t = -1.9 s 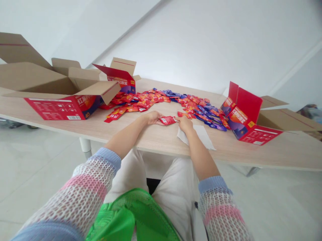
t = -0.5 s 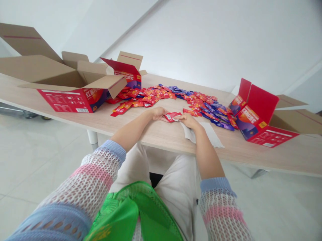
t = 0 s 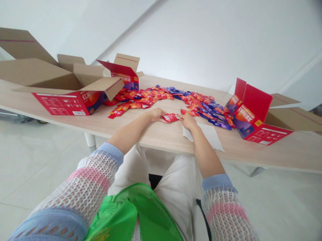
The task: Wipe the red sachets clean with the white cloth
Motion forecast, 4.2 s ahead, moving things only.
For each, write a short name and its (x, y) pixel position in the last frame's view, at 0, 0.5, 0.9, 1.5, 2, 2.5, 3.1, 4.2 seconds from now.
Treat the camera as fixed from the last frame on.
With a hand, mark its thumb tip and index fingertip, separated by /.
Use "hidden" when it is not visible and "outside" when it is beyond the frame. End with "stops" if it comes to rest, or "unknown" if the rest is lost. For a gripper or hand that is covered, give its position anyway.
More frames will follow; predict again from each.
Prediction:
white cloth: (206, 136) (196, 130) (203, 135) (202, 134) (198, 131) (202, 133) (198, 132) (204, 133)
right hand: (179, 118)/(176, 115) (170, 119)/(165, 115) (179, 117)/(177, 115) (175, 118)/(173, 115) (174, 118)/(169, 114) (180, 118)/(177, 115) (172, 119)/(167, 115) (181, 121)/(178, 117)

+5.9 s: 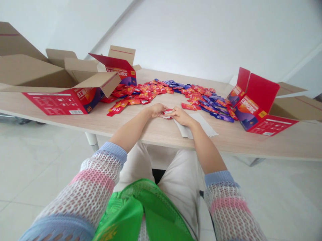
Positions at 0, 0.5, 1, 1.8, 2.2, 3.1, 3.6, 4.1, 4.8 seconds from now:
white cloth: (198, 124) (208, 127) (206, 128) (205, 125) (207, 127) (203, 123) (205, 125) (195, 122) (202, 125)
right hand: (172, 115)/(165, 114) (184, 116)/(180, 112) (181, 110)/(178, 107) (181, 113)/(180, 111) (182, 110)/(181, 108) (179, 112)/(176, 109) (183, 110)/(181, 109) (167, 114)/(163, 112) (176, 111)/(174, 109)

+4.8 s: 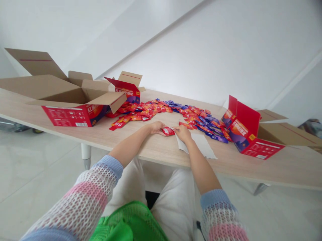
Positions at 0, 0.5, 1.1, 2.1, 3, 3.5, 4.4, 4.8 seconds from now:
white cloth: (199, 145) (202, 145) (194, 141) (199, 145) (203, 145) (197, 142) (197, 141) (195, 142)

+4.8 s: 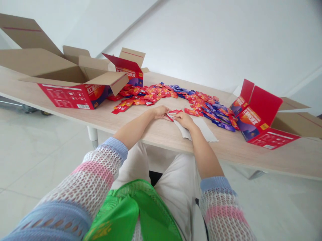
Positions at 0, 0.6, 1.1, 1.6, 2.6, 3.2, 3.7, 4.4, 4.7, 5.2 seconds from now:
red sachet: (173, 115) (175, 115) (171, 117) (176, 115) (176, 114) (177, 118) (181, 118) (176, 120) (177, 120) (177, 117)
white cloth: (199, 129) (208, 134) (200, 127) (204, 129) (201, 128) (204, 128) (208, 132) (201, 127) (201, 126) (199, 124)
left hand: (169, 114)/(175, 114) (170, 113)/(176, 113) (171, 116)/(175, 116) (170, 114)/(173, 112) (175, 119)/(176, 121) (169, 115)/(175, 119) (166, 117)/(174, 118) (166, 117)/(175, 118) (167, 116)/(175, 118) (165, 115)/(171, 116)
right hand: (173, 118)/(171, 114) (187, 113)/(185, 112) (177, 116)/(174, 112) (184, 114)/(183, 114) (177, 113)/(178, 111) (180, 113)/(187, 112) (192, 114)/(197, 113) (179, 115)/(179, 114) (177, 120)/(173, 117) (180, 120)/(176, 120)

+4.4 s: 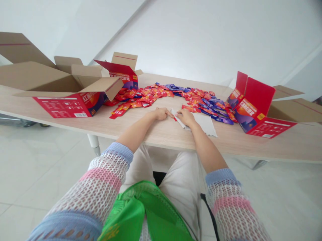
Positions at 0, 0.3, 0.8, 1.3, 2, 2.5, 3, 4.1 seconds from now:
white cloth: (200, 123) (200, 122) (197, 121) (198, 115) (197, 120) (203, 120) (194, 120) (193, 118)
left hand: (164, 117)/(173, 117) (165, 116)/(173, 117) (163, 115)/(169, 115) (164, 113)/(167, 114) (174, 120)/(174, 113) (172, 118)/(172, 114) (169, 125)/(172, 115) (169, 125)/(167, 110)
right hand: (177, 114)/(177, 112) (175, 119)/(171, 116) (178, 119)/(175, 119) (197, 106)/(195, 110) (174, 116)/(174, 109) (186, 107)/(185, 107) (172, 115)/(172, 111) (172, 114)/(171, 111)

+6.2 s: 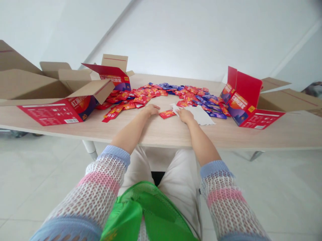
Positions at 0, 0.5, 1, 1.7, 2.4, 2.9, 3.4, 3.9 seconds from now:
red sachet: (168, 114) (161, 112) (159, 107) hidden hidden hidden hidden hidden
white cloth: (197, 115) (188, 112) (194, 114) (194, 114) (193, 114) (186, 105) (198, 101) (197, 106)
left hand: (160, 114)/(159, 109) (162, 116)/(161, 111) (161, 112)/(155, 109) (117, 105)/(118, 100) (125, 110)/(123, 106) (126, 106)/(124, 103) (147, 109)/(147, 109) (180, 110)/(182, 104)
right hand: (177, 109)/(178, 110) (172, 111)/(173, 115) (177, 109)/(179, 111) (177, 113)/(177, 111) (177, 113)/(176, 110) (186, 102)/(187, 100) (207, 100)/(207, 100) (211, 104)/(208, 105)

